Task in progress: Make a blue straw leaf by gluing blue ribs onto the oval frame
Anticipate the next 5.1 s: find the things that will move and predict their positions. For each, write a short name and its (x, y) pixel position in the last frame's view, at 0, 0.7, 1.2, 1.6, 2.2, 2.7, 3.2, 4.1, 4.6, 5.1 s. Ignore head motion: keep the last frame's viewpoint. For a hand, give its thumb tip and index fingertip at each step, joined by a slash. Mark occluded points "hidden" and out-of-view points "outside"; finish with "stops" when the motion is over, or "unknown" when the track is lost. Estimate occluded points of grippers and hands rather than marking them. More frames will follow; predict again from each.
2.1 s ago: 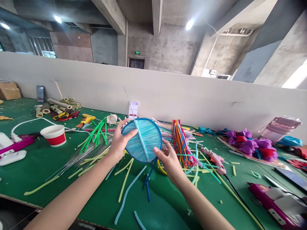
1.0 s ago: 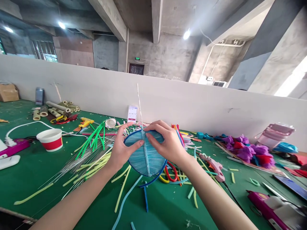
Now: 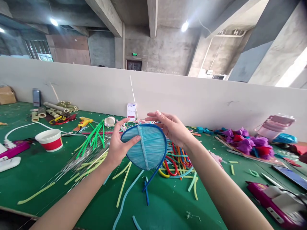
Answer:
blue oval straw leaf with wire stem: (144, 147) (146, 148) (147, 154) (147, 153) (145, 154) (148, 153) (143, 143) (138, 137) stops
left hand: (141, 135)/(130, 119) (142, 138)/(131, 119) (143, 140)/(134, 120) (142, 141)/(136, 121) (139, 132)/(137, 134) (142, 136)/(141, 135) (134, 128)/(132, 130) (127, 126)/(126, 125) stops
right hand: (155, 113)/(147, 116) (154, 128)/(150, 123) (155, 128)/(150, 129) (153, 131)/(150, 127) (146, 133)/(145, 134) (144, 131)/(145, 135) (164, 134)/(160, 132) (161, 150)/(158, 140) (163, 148)/(159, 138) (167, 145)/(165, 138)

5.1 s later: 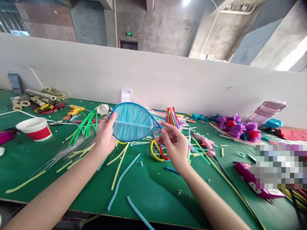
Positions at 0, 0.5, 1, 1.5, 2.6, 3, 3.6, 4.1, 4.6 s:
blue oval straw leaf with wire stem: (132, 123) (134, 124) (128, 120) (130, 122) (140, 131) (141, 131) (138, 129) (145, 132) (145, 134)
left hand: (117, 112)/(118, 112) (120, 113)/(119, 113) (113, 111)/(114, 111) (116, 111)/(116, 111) (129, 118)/(127, 118) (129, 118)/(128, 119) (127, 117)/(126, 118) (132, 122)/(131, 121) (131, 123)/(130, 122)
right hand: (161, 130)/(160, 123) (156, 130)/(157, 131) (150, 143)/(152, 145) (161, 131)/(161, 131) (160, 128)/(158, 131) (170, 121)/(158, 129) (177, 121)/(171, 128) (158, 134)/(159, 134) (157, 135)/(159, 136)

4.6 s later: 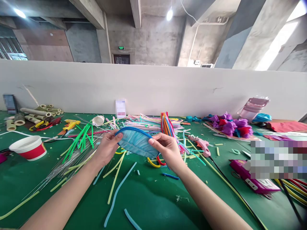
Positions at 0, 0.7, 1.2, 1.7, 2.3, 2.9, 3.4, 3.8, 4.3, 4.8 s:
blue oval straw leaf with wire stem: (137, 141) (135, 140) (135, 140) (134, 139) (134, 138) (130, 136) (136, 137) (140, 146) (140, 147) (144, 147)
left hand: (123, 133)/(123, 132) (124, 129)/(123, 130) (123, 129)/(123, 132) (121, 128)/(121, 130) (121, 129)/(122, 129) (117, 126)/(118, 127) (124, 131)/(124, 129) (127, 137)/(127, 136) (130, 137)/(128, 135) (132, 143)/(131, 141)
right hand: (148, 141)/(150, 142) (149, 137)/(150, 139) (148, 138)/(150, 135) (154, 137)/(150, 136) (151, 136)/(152, 140) (166, 131)/(165, 137) (157, 133)/(155, 128) (151, 139)/(151, 141) (149, 141)/(146, 135) (144, 149)/(142, 143)

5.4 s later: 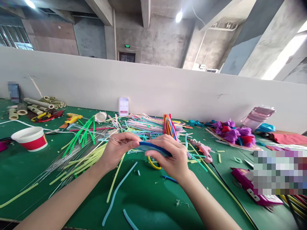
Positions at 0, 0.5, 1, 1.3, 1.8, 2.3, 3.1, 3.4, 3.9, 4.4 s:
blue oval straw leaf with wire stem: (150, 147) (148, 147) (146, 142) (145, 146) (140, 144) (137, 142) (148, 133) (159, 131) (171, 125) (162, 158)
left hand: (139, 143)/(139, 142) (141, 146)/(143, 136) (133, 132)/(131, 131) (135, 133)/(134, 132) (132, 131)/(133, 132) (128, 129)/(129, 130) (133, 133)/(136, 131) (136, 138)/(137, 134) (136, 138)/(138, 132) (129, 130)/(139, 128)
right hand: (145, 153)/(147, 145) (152, 146)/(151, 145) (159, 133)/(155, 136) (155, 136)/(156, 142) (154, 137)/(154, 144) (160, 136)/(158, 150) (164, 133)/(163, 136) (177, 128)/(175, 128) (189, 127)/(183, 125) (161, 132)/(158, 137)

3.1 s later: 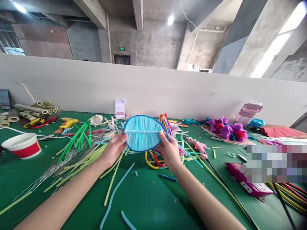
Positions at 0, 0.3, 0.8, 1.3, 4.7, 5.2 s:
blue oval straw leaf with wire stem: (143, 133) (155, 131) (166, 124) (159, 157) hidden (147, 167)
left hand: (129, 134)/(132, 132) (132, 138)/(133, 135) (132, 138)/(134, 133) (124, 132)/(135, 129) (148, 166)/(151, 139) (145, 155)/(146, 135)
right hand: (159, 133)/(159, 135) (172, 127)/(170, 128) (183, 126)/(177, 124) (157, 131)/(154, 137) unknown

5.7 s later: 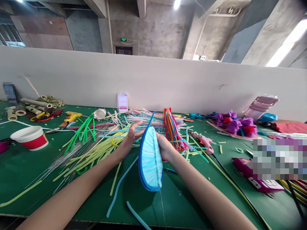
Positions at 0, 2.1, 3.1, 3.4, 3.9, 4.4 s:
blue oval straw leaf with wire stem: (151, 159) (136, 134) (144, 152) stops
pink hot glue gun: (205, 142) (213, 133) (173, 125) stops
left hand: (132, 125)/(142, 123) (129, 125)/(125, 116) (141, 136)/(141, 129) stops
right hand: (148, 130)/(147, 134) (204, 133)/(215, 133) (167, 132)/(176, 129) stops

